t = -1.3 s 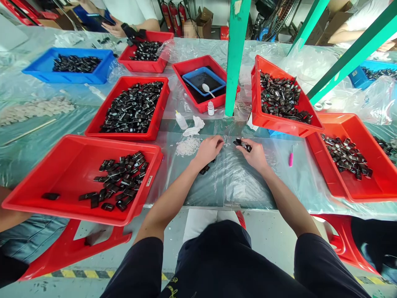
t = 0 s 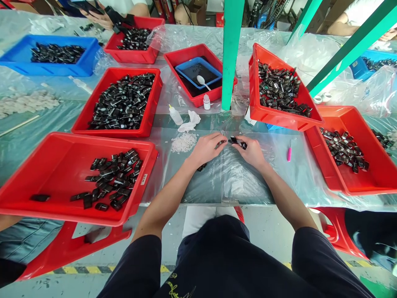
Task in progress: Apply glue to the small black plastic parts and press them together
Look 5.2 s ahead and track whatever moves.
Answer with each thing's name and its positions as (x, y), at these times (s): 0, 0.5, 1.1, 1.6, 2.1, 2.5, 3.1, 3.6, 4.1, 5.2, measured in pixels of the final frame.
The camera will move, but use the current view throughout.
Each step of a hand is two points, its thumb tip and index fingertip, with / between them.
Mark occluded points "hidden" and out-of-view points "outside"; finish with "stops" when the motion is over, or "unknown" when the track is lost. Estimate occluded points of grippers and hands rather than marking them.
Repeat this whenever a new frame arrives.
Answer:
bunch of small black plastic parts: (238, 142) (234, 147) (233, 147) (235, 145) (235, 143) (236, 151) (236, 151) (126, 178) hidden hidden
left hand: (226, 143)/(228, 142) (223, 146)/(223, 148) (223, 145)/(226, 146) (225, 143)/(225, 140) (229, 144)/(231, 137) (228, 139)/(226, 139) (220, 132)/(221, 135) (220, 132)/(222, 135) (201, 123)/(203, 129) (220, 139)/(221, 139)
right hand: (233, 144)/(231, 140) (232, 149)/(229, 144) (229, 149)/(227, 144) (228, 146)/(227, 143) (228, 145)/(227, 146) (231, 140)/(231, 149) (230, 142)/(230, 146) (92, 163)/(111, 174) (157, 145)/(170, 152) (218, 167)/(219, 164)

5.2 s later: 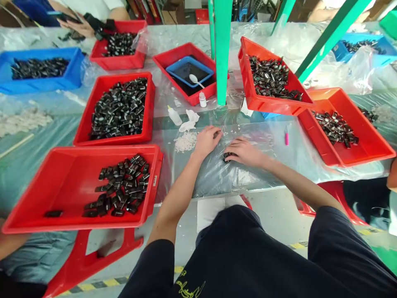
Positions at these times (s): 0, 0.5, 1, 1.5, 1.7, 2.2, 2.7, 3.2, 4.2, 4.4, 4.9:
pair of small black plastic parts: (228, 156) (230, 133) (233, 128) (234, 128) (233, 128) (237, 127) (236, 129) (235, 129) (235, 129) (236, 124) (241, 127)
left hand: (221, 132)/(222, 133) (220, 134)/(221, 135) (225, 130)/(223, 128) (227, 133)/(225, 128) (227, 132)/(227, 127) (230, 129)/(225, 128) (231, 127)/(227, 129) (229, 128)/(227, 130) (229, 127)/(226, 131) (230, 130)/(226, 131) (225, 137)/(226, 134)
right hand: (224, 158)/(223, 156) (224, 134)/(223, 135) (228, 127)/(227, 127) (226, 129)/(227, 127) (227, 129)/(227, 127) (230, 126)/(229, 126) (231, 126)/(231, 128) (230, 128)/(231, 128) (230, 128)/(230, 129) (236, 121)/(236, 123) (239, 119)/(239, 123)

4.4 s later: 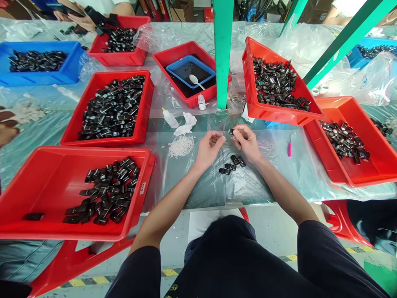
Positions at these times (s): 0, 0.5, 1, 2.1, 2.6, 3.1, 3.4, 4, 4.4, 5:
pair of small black plastic parts: (234, 132) (240, 136) (239, 134) (225, 138) (225, 140) (226, 141) (226, 140) (227, 139) (238, 130) (246, 138)
left hand: (227, 138)/(223, 139) (222, 145)/(224, 141) (222, 139)/(222, 141) (222, 134)/(219, 137) (223, 138)/(220, 141) (220, 140)/(219, 143) (218, 140)/(217, 143) (222, 139)/(219, 138) (218, 132)/(215, 135) (235, 167)/(237, 158)
right hand: (234, 130)/(234, 131) (237, 127)/(238, 131) (244, 138)/(233, 126) (223, 144)/(223, 138) (222, 145)/(224, 141) (222, 145)/(223, 141) (221, 146)/(224, 140) (222, 144)/(225, 140) (240, 124)/(237, 134) (239, 125)/(247, 137)

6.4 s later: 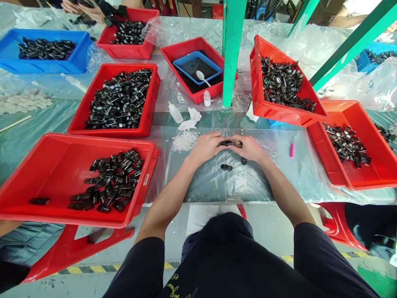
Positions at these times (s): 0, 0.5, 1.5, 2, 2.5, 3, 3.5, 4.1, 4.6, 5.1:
pair of small black plastic parts: (238, 144) (238, 144) (243, 136) (241, 140) (241, 144) (248, 134) (245, 135) (242, 138) stops
few small black plastic parts: (226, 143) (224, 140) (233, 133) (231, 136) (230, 140) (238, 128) (235, 129) (231, 134) (230, 138) (227, 135)
left hand: (226, 146)/(227, 142) (230, 142)/(227, 140) (224, 136)/(225, 137) (228, 133)/(225, 132) (228, 139)/(226, 137) (228, 141)/(230, 141) (228, 137)/(228, 138) (228, 131)/(225, 135) (223, 136)/(223, 139) (230, 136)/(230, 132)
right hand: (228, 146)/(228, 143) (228, 146)/(227, 142) (233, 137)/(232, 134) (230, 140)/(228, 138) (231, 143)/(227, 140) (237, 132)/(236, 129) (235, 134)/(234, 130) (231, 138)/(230, 136) (230, 142)/(229, 138) (228, 140)/(229, 140)

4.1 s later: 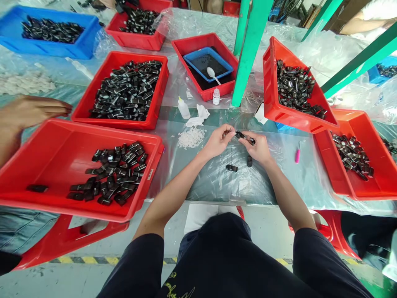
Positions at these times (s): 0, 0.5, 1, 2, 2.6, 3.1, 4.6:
pair of small black plastic parts: (250, 140) (248, 142) (249, 140) (261, 138) (261, 139) (260, 139) (250, 141)
small black plastic part: (231, 167) (231, 167) (231, 167) (232, 167) (243, 164) hidden (232, 137)
small black plastic part: (249, 161) (249, 161) (249, 161) (249, 161) (251, 165) (251, 163) (239, 137)
left hand: (238, 131)/(234, 136) (232, 136)/(231, 139) (240, 137)/(239, 133) (234, 171)/(236, 169) (248, 167)/(257, 166) (250, 166)/(251, 164) (233, 140)/(236, 136)
right hand: (239, 139)/(238, 136) (238, 143)/(236, 138) (236, 140)/(237, 141) (257, 129)/(258, 126) (256, 131)/(256, 125) (256, 126)/(255, 126) (238, 140)/(235, 136)

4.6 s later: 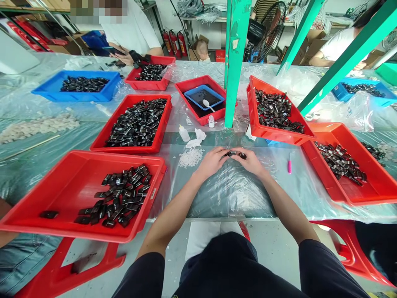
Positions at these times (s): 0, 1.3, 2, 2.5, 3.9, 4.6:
pair of small black plastic parts: (242, 156) (241, 155) (250, 148) (251, 148) (243, 156) (243, 158)
small black plastic part: (233, 153) (232, 152) (240, 143) (241, 142) (232, 154) (231, 157)
right hand: (231, 156)/(229, 152) (231, 155)/(231, 151) (240, 145)/(239, 143) (241, 145)/(240, 142) (231, 157)/(229, 154) (231, 160)/(228, 158)

